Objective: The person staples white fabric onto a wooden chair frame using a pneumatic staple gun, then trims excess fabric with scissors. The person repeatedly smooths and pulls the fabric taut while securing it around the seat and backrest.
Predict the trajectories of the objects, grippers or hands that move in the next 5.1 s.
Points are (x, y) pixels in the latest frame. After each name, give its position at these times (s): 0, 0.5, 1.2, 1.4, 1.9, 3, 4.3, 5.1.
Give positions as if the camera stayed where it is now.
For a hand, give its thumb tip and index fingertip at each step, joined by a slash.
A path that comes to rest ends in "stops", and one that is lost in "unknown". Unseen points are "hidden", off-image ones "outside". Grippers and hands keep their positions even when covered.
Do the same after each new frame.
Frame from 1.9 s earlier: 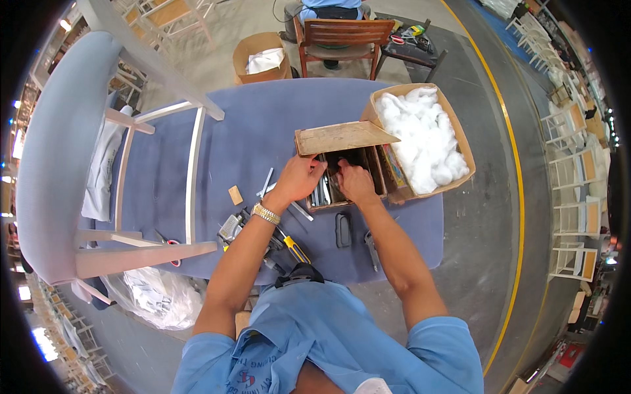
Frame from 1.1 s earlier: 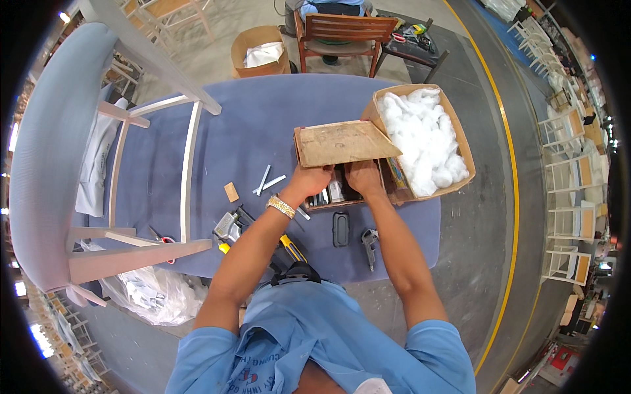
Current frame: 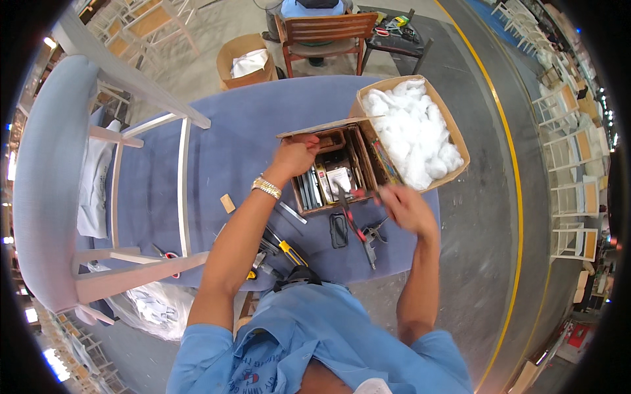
red and black pliers: (352, 219) (337, 253) stops
small white packet: (338, 180) (306, 195) (267, 213) (249, 214) stops
left hand: (317, 147)/(315, 140) (345, 179)/(342, 172) (274, 215)/(262, 205) (276, 191)/(255, 177) (317, 140)/(319, 139) (305, 181)/(288, 159) (316, 194)/(308, 195) (303, 181)/(301, 174)
right hand: (382, 192)/(380, 206) (357, 243)/(356, 241) (336, 162)/(337, 159) (358, 124)/(338, 136) (333, 122)/(322, 134) (340, 146)/(330, 151) (336, 157)/(327, 163) (331, 139)/(322, 146)

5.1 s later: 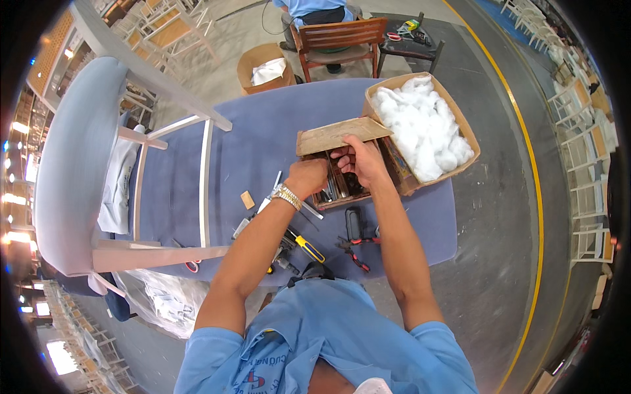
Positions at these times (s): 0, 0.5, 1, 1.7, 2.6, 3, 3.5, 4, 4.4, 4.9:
cardboard tool box with flap lid: (340, 164) (344, 166) (358, 183) (359, 186) (344, 169) (339, 166) (339, 163) stops
small white packet: (264, 206) (264, 206) (264, 206) (264, 206) (264, 206) (274, 211) (276, 211) (278, 211) (288, 176) hidden
left hand: (321, 179)/(319, 173) (309, 167)/(314, 144) (317, 160)/(338, 160) (322, 154)/(342, 152) (337, 214)/(328, 191) (275, 211)/(268, 201) (290, 205)/(286, 197) (290, 216)/(269, 193) (287, 181)/(267, 165) (328, 157)/(307, 145)
right hand: (345, 136)/(337, 144) (350, 148)/(344, 159) (371, 207)/(363, 210) (374, 218)/(367, 219) (359, 153)/(351, 163) (356, 144)/(350, 155) (362, 158)/(352, 171) (361, 134)/(350, 147) (355, 127)/(345, 142) (353, 131)/(344, 145)

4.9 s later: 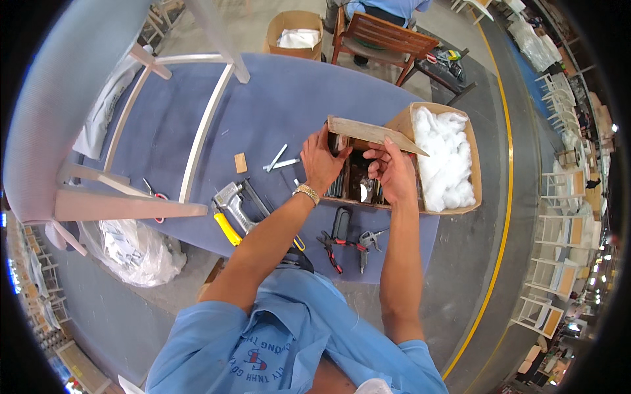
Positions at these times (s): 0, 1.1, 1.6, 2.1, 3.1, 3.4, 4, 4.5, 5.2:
red and black pliers: (332, 248) (336, 242) (342, 247) (322, 252) (196, 283) (204, 277) (207, 255) (262, 271) (365, 276)
yellow utility knife with curved grip: (227, 228) (227, 228) (227, 228) (228, 224) (187, 305) (191, 298) (186, 275) (219, 257) (308, 311)
right hand: (389, 139)/(371, 147) (329, 253)/(336, 247) (342, 253)/(346, 248) (349, 257)/(349, 241) (204, 289)/(218, 281) (210, 283)/(226, 276) (208, 263)/(225, 263) (257, 276)/(257, 283) (358, 280)/(357, 282)

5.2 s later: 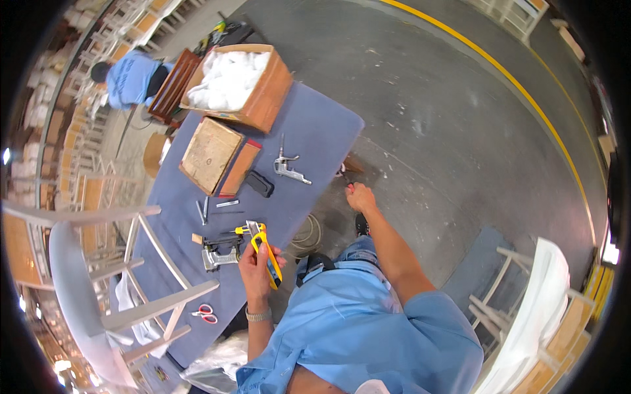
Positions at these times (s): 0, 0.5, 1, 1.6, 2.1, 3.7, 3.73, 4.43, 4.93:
cardboard tool box with flap lid: (218, 159) (218, 159) (218, 159) (207, 158) (230, 156) (233, 135) stops
red and black pliers: (347, 180) (349, 230) (255, 213) stops
yellow utility knife with curved grip: (265, 255) (265, 313) (241, 293) (209, 281) (187, 193) (167, 268) (164, 272) (86, 290) (95, 273)
white fabric scrap: (122, 341) (122, 341) (122, 341) (122, 341) (122, 341) (122, 341) (122, 341) (115, 319) (114, 311)
left hand: (260, 245)/(263, 234) (256, 304)/(257, 298) (233, 287)/(235, 282) (197, 272)/(199, 263) (166, 182)/(171, 172) (155, 330)/(144, 318) (148, 339)/(136, 326) (105, 334)/(117, 318) (110, 324)/(108, 312)
right hand: (347, 188)/(354, 191) (338, 224)/(345, 228) (245, 169)/(247, 154) (209, 124)/(207, 122) (233, 164)/(231, 157) (164, 307)/(161, 290) (155, 309)/(152, 291) (105, 348)/(98, 342) (110, 330)/(101, 323)

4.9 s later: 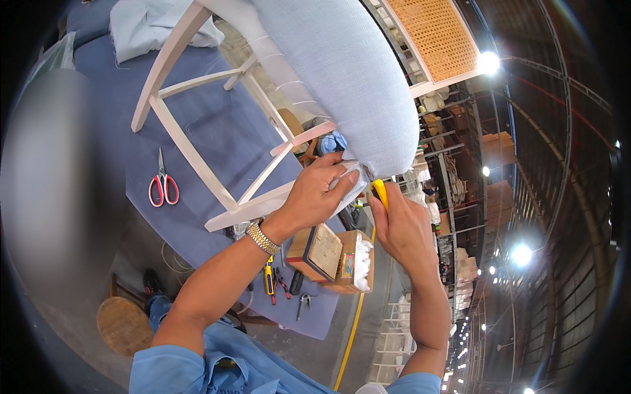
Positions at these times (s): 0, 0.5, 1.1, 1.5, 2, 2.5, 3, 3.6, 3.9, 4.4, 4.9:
yellow utility knife with curved grip: (380, 194) (377, 190) (374, 186) (376, 188) (378, 195) (379, 202) (370, 201) (370, 203) (379, 205) (363, 249) (275, 254)
white fabric scrap: (350, 187) (348, 188) (346, 187) (348, 185) (347, 186) (345, 185) (342, 186) (342, 187) (338, 186) (261, 209) (93, 295)
left hand: (355, 178)/(354, 175) (354, 178)/(354, 173) (354, 177)/(351, 177) (354, 176)/(354, 176) (351, 178)/(353, 175) (348, 177)/(346, 174) (345, 179)/(342, 178) (343, 181)/(338, 186) (337, 182)/(336, 179) (259, 207)/(260, 203) (88, 292)/(92, 291)
right hand: (371, 199)/(383, 195) (369, 196)/(384, 194) (368, 196)/(383, 192) (369, 200)/(385, 197) (373, 207)/(390, 206) (373, 211)/(390, 212) (367, 209)/(381, 210) (363, 210)/(377, 208) (372, 211)/(384, 208) (358, 242)/(356, 236) (281, 246)/(286, 240)

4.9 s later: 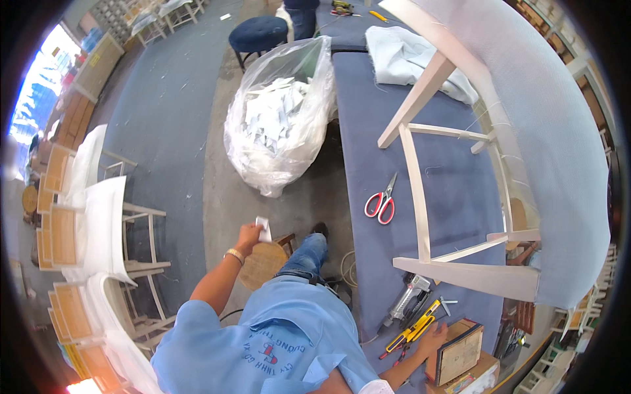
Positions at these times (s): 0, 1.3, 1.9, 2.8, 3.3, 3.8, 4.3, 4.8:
wooden chair with pale fabric seat: (532, 158) (485, 151) (489, 121) (515, 141) (480, 76) (525, 136) (569, 224) (569, 224)
yellow utility knife with curved grip: (422, 327) (422, 327) (422, 327) (422, 327) (422, 327) (422, 327) (422, 327) (430, 316)
red and white scissors: (383, 202) (380, 203) (363, 320) (410, 342) stops
left hand: (262, 225)/(266, 227) (437, 50)/(438, 63) (414, 23)/(415, 30) (358, 59)/(368, 49) (401, 98)/(400, 89) (458, 239)/(468, 231) (474, 260)/(527, 199) (596, 172)/(608, 176)
right hand: (437, 323)/(444, 322) (370, 218)/(382, 219) (347, 327)/(355, 331) (440, 278)/(461, 289) (517, 209)/(522, 207) (459, 227)/(456, 219) (400, 298)/(398, 297) (425, 319)/(431, 323)

